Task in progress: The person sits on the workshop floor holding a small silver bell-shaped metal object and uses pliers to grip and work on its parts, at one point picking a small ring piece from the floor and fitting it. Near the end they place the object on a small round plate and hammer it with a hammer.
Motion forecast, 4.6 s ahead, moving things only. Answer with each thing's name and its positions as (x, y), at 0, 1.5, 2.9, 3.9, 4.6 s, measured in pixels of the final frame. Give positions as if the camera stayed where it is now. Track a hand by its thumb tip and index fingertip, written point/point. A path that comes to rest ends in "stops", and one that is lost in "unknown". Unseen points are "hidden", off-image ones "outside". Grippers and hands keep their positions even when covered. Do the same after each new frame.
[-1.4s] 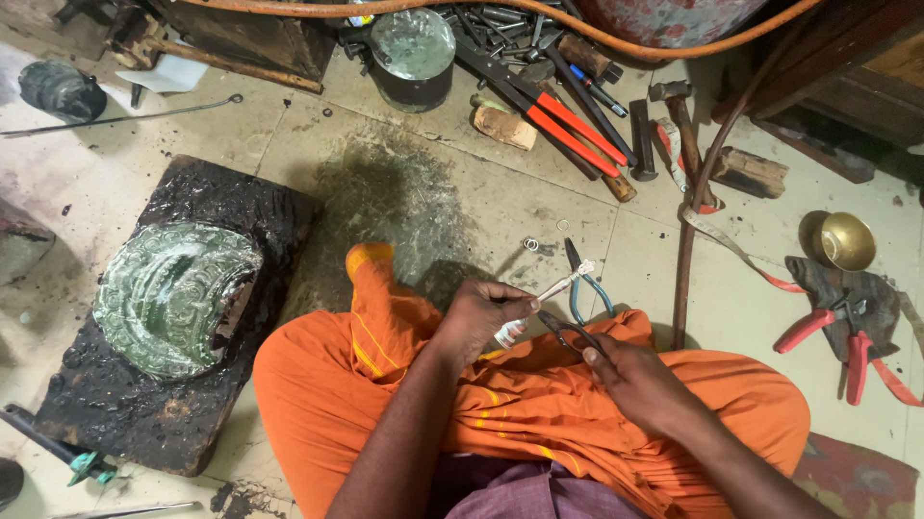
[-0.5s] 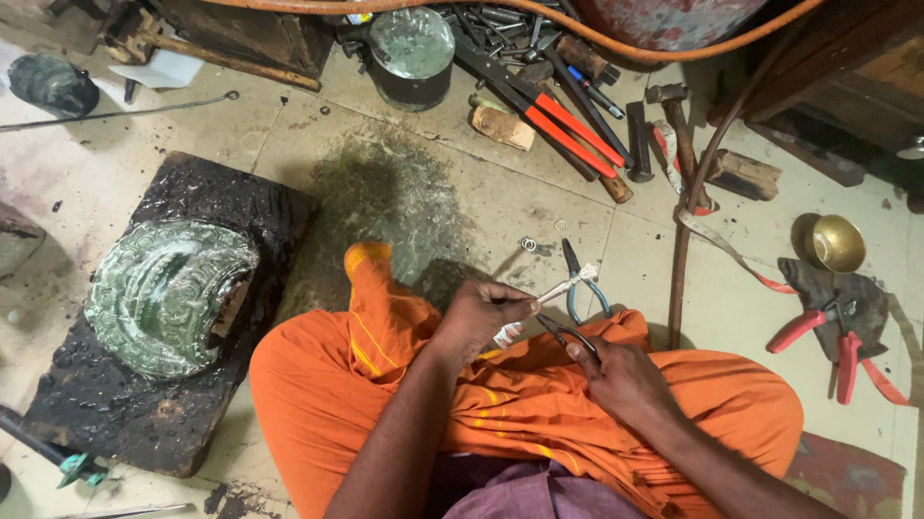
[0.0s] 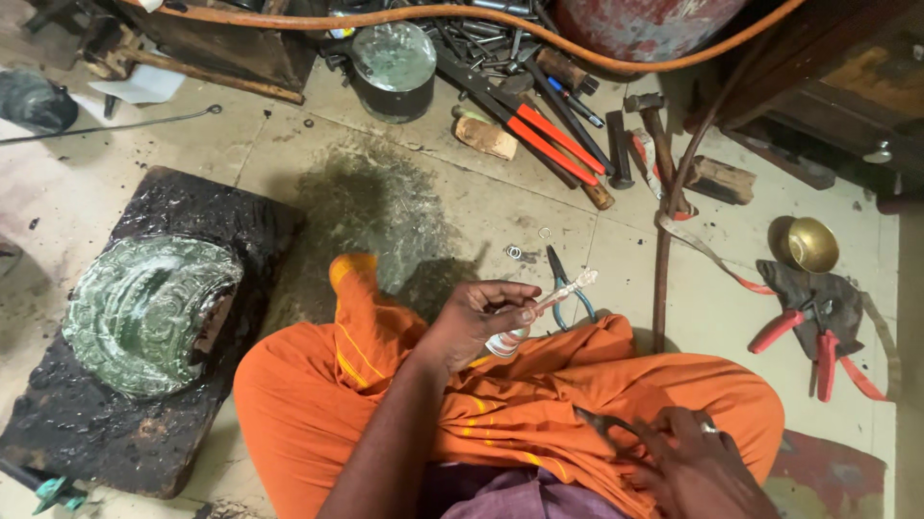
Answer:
silver bell with long handle: (534, 314) (537, 348) (487, 286) (465, 239) (464, 241)
small silver ring: hidden hidden (548, 289) (566, 246) (569, 244)
left hand: (527, 316)/(533, 295) (531, 342)/(543, 319) (487, 281)/(489, 280) (456, 236)/(468, 229) (459, 245)/(452, 209)
right hand: (628, 472)/(626, 419) (580, 344)/(577, 315) (539, 284)/(538, 278) (568, 231)/(570, 223) (518, 257)/(522, 256)

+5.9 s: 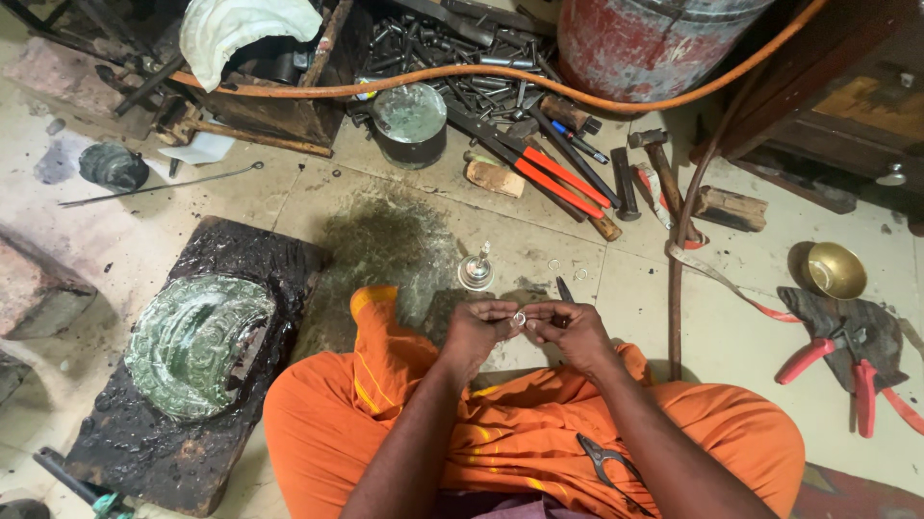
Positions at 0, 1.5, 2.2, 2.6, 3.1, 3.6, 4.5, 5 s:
small silver ring: (579, 272) (579, 272) (572, 273) (553, 263) (554, 269) (546, 288) (538, 305) (541, 308)
small silver cap piece: (520, 319) (593, 292) hidden hidden hidden hidden (591, 288) (591, 288)
left hand: (522, 321)/(521, 302) (505, 315)/(509, 306) (514, 323)/(513, 315) (512, 325)/(511, 317) (512, 325)/(511, 318) (523, 313)/(525, 292) (523, 311)/(529, 299) (525, 315)/(527, 307)
right hand: (525, 319)/(518, 305) (598, 280)/(597, 276) (567, 275)/(572, 264) (551, 266)/(548, 251) (548, 270)/(557, 261) (544, 286)/(538, 287) (544, 305)/(534, 304) (545, 307)/(538, 304)

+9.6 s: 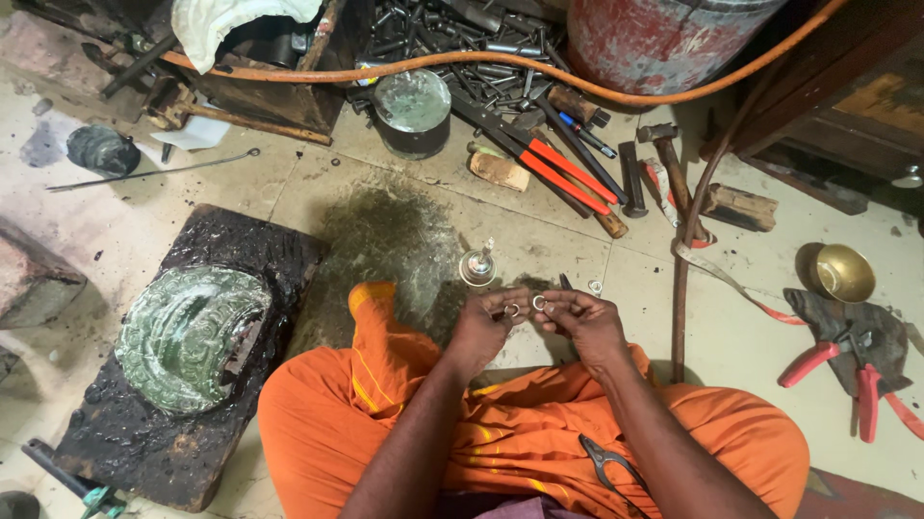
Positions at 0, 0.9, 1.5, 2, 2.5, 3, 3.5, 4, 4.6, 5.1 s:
small silver ring: (511, 310) (526, 311) (528, 313) (532, 309) (529, 311) (529, 311) (530, 313) (529, 313) stops
right hand: (546, 303)/(541, 292) (536, 309)/(533, 297) (536, 309)/(533, 297) (537, 309)/(535, 297) (538, 311)/(538, 297) (534, 314)/(536, 298) (533, 317)/(537, 302) (531, 318)/(534, 302) (524, 323)/(528, 300) (526, 327)/(531, 307)

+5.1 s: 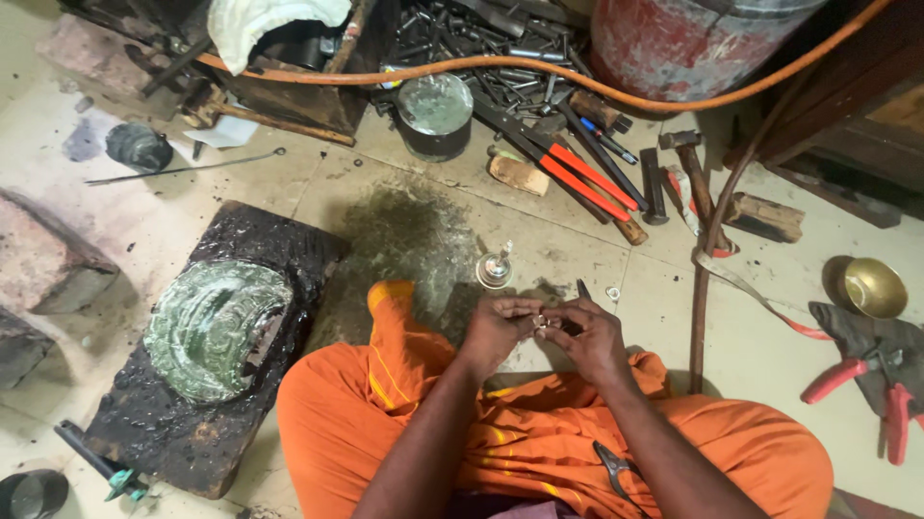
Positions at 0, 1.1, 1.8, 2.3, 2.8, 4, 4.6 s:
small silver ring: hidden hidden hidden hidden hidden (551, 308) (633, 303)
right hand: (541, 332)/(546, 312) (540, 333)/(541, 312) (547, 325)/(550, 294) (546, 326)/(552, 297) (549, 327)/(555, 285) (551, 318)/(568, 273) (634, 290)/(637, 290)

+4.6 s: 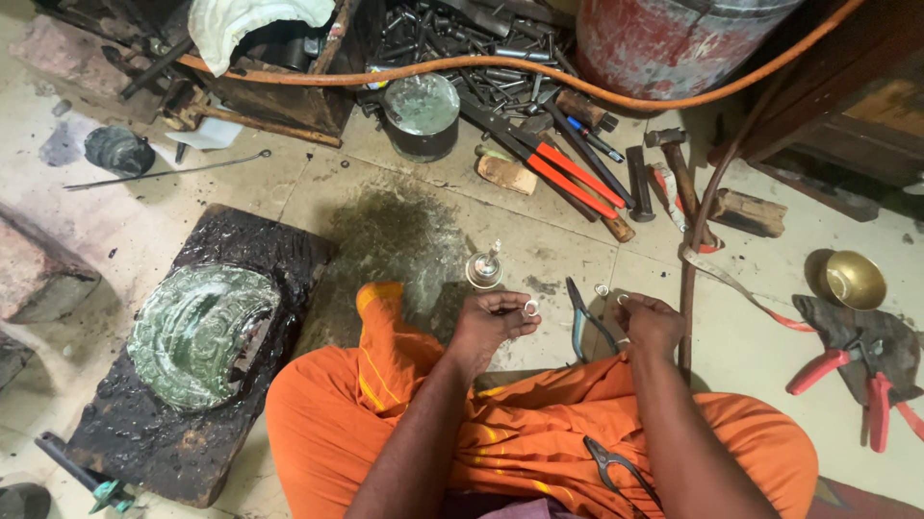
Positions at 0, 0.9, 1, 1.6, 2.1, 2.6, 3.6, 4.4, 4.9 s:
right hand: (622, 287)/(625, 286) (619, 287)/(623, 278) (618, 287)/(621, 278) (613, 287)/(614, 279) (617, 285)/(620, 279) (615, 284)/(618, 278) (531, 317)/(526, 307) (532, 302)/(524, 297) (524, 301)/(519, 287)

